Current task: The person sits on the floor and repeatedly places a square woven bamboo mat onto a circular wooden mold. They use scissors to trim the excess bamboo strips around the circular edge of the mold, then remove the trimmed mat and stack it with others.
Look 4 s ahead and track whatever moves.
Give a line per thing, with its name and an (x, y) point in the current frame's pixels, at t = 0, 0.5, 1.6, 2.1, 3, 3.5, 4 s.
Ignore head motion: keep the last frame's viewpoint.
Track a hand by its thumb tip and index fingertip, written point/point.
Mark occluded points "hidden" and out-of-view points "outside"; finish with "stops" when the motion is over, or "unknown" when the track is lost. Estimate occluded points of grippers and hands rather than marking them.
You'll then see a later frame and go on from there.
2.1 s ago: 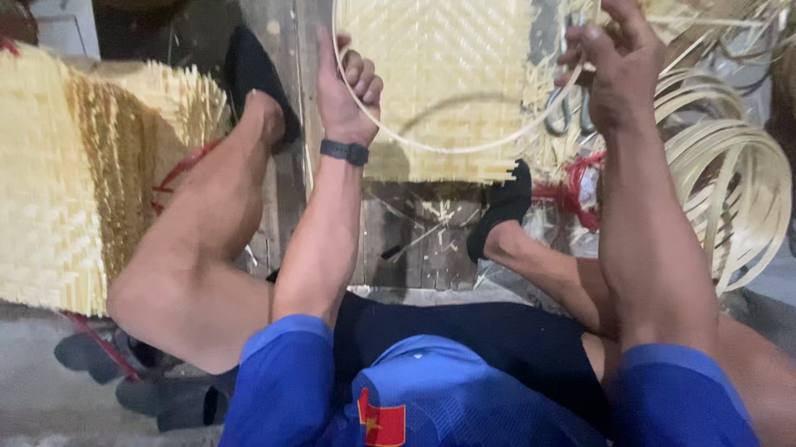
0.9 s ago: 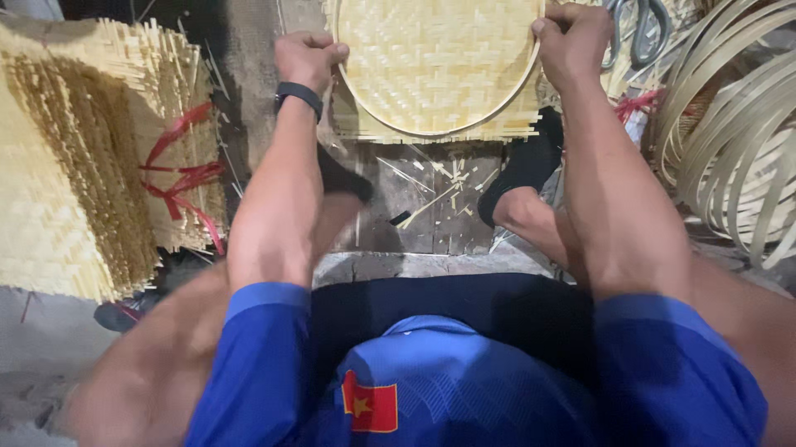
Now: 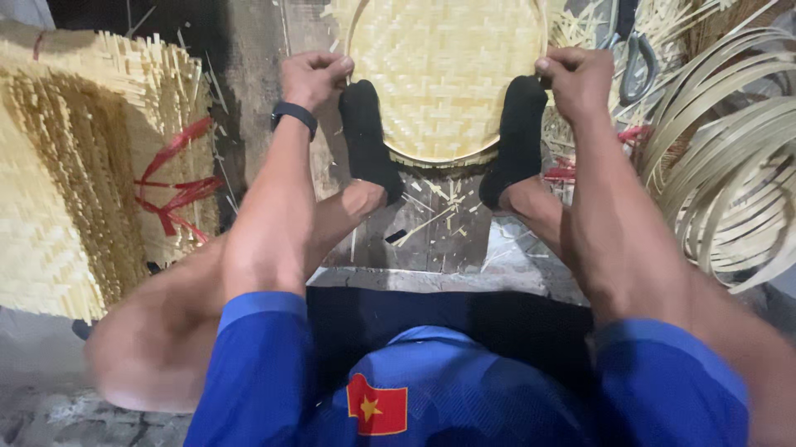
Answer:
thin bamboo hoop: (445, 72) (459, 59) (452, 62) (461, 50) (451, 55) (463, 71) (462, 37)
woven bamboo mat: (445, 72) (458, 17) (470, 4) outside (442, 35) (462, 101) (464, 72)
right hand: (540, 63)/(543, 56) (408, 158)/(407, 112) outside/(525, 2) outside outside (787, 148)/outside (739, 165)/(745, 144)

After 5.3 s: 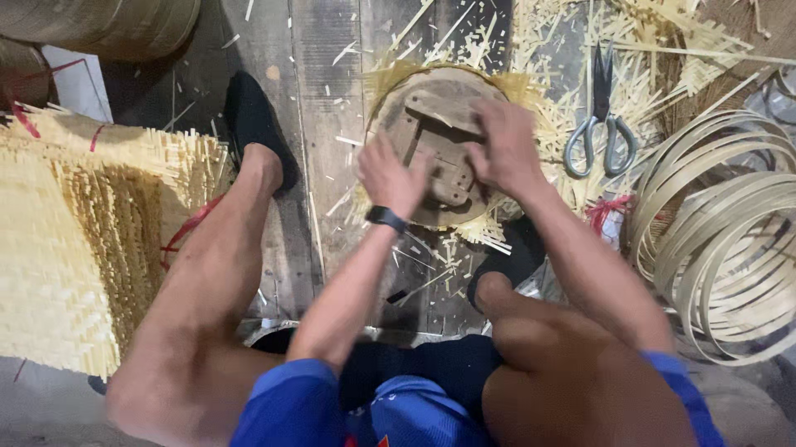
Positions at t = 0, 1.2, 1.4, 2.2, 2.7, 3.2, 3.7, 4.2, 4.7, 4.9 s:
thin bamboo hoop: (445, 147) (442, 160) (440, 161) (434, 158) (433, 162) stops
woven bamboo mat: (445, 147) (442, 160) (440, 161) (434, 158) (433, 162) stops
round wooden mold: (445, 147) (442, 160) (440, 161) (434, 158) (433, 162) stops
large metal scissors: (601, 118) (594, 152) (567, 187) (530, 141) (541, 146) (543, 148) (530, 148) (537, 145) (535, 140) (507, 124)
left hand: (419, 157)/(378, 133) (489, 187)/(467, 127) (487, 184)/(469, 128) (471, 198)/(472, 135) (446, 207)/(478, 157) (464, 193)/(447, 149) (484, 183)/(445, 145) (481, 200)/(456, 153) (467, 220)/(462, 165) (460, 222)/(458, 167)
right hand: (469, 144)/(478, 103) (577, 195)/(588, 180) (555, 206)/(577, 197) (539, 160)/(554, 145) (551, 158)/(568, 158) (541, 168)/(573, 148) (540, 162)/(556, 152) (549, 153)/(562, 148) (540, 158)/(560, 148) (520, 141)/(540, 129)

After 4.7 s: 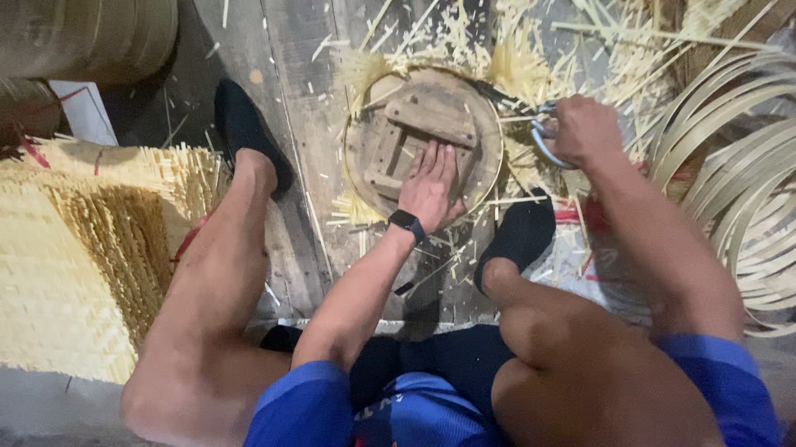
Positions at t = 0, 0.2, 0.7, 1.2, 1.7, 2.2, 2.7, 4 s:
large metal scissors: (529, 112) (498, 98) (503, 99) (507, 99) (528, 108) (525, 98) (538, 113) (546, 126)
left hand: (458, 203)/(447, 147) (451, 206)/(444, 150) (470, 142)/(412, 114) (465, 175)/(431, 117) (451, 198)/(450, 131) (442, 178)/(424, 123) (476, 167)/(436, 119) (438, 202)/(451, 142)
right hand: (534, 131)/(555, 118) (510, 115)/(532, 100) (522, 124)/(543, 114) (519, 118)/(546, 108) (539, 124)/(556, 120) (546, 123)/(559, 107) (544, 128)/(555, 122) (566, 128)/(571, 120)

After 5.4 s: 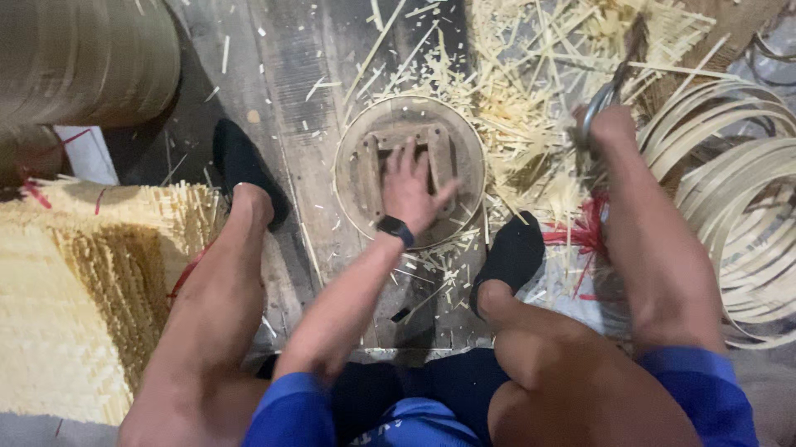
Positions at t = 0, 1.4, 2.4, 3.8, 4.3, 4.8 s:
thin bamboo hoop: (409, 171) (408, 172) (425, 158) (321, 113) (398, 146) (384, 132)
woven bamboo mat: (409, 171) (408, 172) (425, 158) (323, 111) (399, 145) (385, 131)
round wooden mold: (409, 171) (410, 172) (428, 156) (469, 170) (436, 157) (407, 146)
large metal scissors: (612, 89) (581, 112) stops
left hand: (454, 181)/(422, 140) (358, 129)/(346, 132) (391, 208)/(385, 214) (234, 141)/(266, 149) (325, 133)/(317, 127) (454, 203)/(449, 168)
right hand: (572, 117)/(591, 129) (479, 199)/(485, 197) (494, 178)/(502, 177) (533, 160)/(499, 149) (497, 204)/(496, 212) (494, 204)/(497, 209)

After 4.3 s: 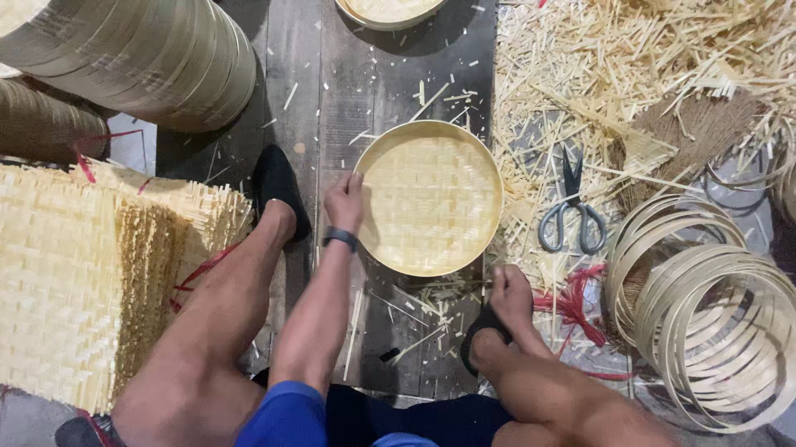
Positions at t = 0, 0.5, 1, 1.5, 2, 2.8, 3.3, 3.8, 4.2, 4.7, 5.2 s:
thin bamboo hoop: (429, 197) (423, 182) (431, 176) (419, 76) outside (391, 5) (391, 5) hidden hidden hidden hidden
woven bamboo mat: (429, 197) (422, 182) (431, 176) (419, 76) outside (392, 6) (392, 6) hidden hidden hidden hidden
round wooden mold: (456, 215) (431, 202) stops
woven bamboo mat: (52, 286) (52, 286) (52, 286) (52, 286) (52, 286) (32, 281) (31, 292) outside (425, 201) (433, 206) (445, 199)
left hand: (364, 176)/(357, 169) (465, 257)/(467, 226) (432, 259)/(448, 237) (390, 162)/(410, 151) (409, 50)/outside (128, 306)/(87, 315) (118, 308)/(101, 313) outside (421, 292)/(425, 271) (362, 223)/(356, 220) (392, 244)/(385, 238)
right hand: (499, 267)/(496, 275) (498, 266)/(499, 272) (498, 267)/(495, 271) (498, 267)/(496, 272) (497, 266)/(494, 269) (478, 238)/(476, 246) (472, 263)/(469, 271) (477, 266)/(474, 272) (536, 232)/(510, 228) (495, 239)/(504, 233) (429, 246)/(428, 213)

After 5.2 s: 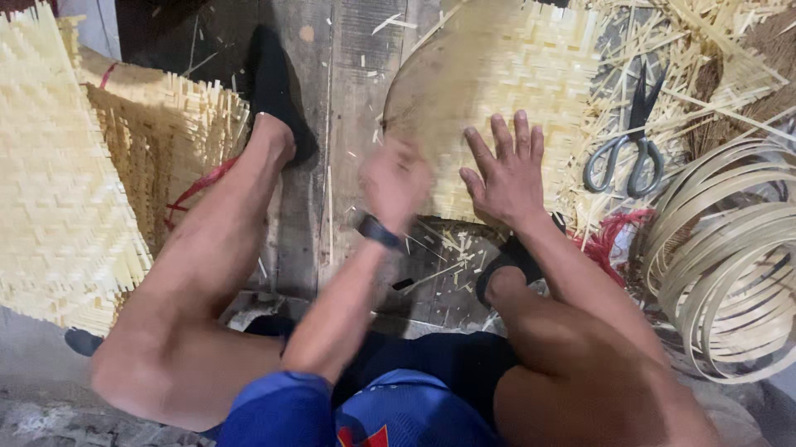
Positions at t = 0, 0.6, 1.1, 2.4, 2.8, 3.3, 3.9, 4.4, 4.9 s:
woven bamboo mat: (498, 112) (482, 115) (460, 109) (464, 125) stops
thin bamboo hoop: hidden hidden outside outside (744, 209) (554, 159) (492, 117) (457, 130) (453, 128)
left hand: (421, 163)/(414, 155) (390, 134)/(375, 127) (386, 136)/(363, 129) (397, 122)/(355, 95) (534, 125)/(544, 113) (380, 87)/(407, 117) (343, 73)/(369, 83) (368, 118)/(362, 96) (368, 114)/(362, 105)
right hand: (465, 169)/(470, 128) (465, 178)/(471, 136) (768, 294)/outside (749, 357)/(754, 356) outside (763, 124)/(724, 158) (632, 129)/(650, 101) (550, 133)/(558, 126) (547, 125)/(551, 117)

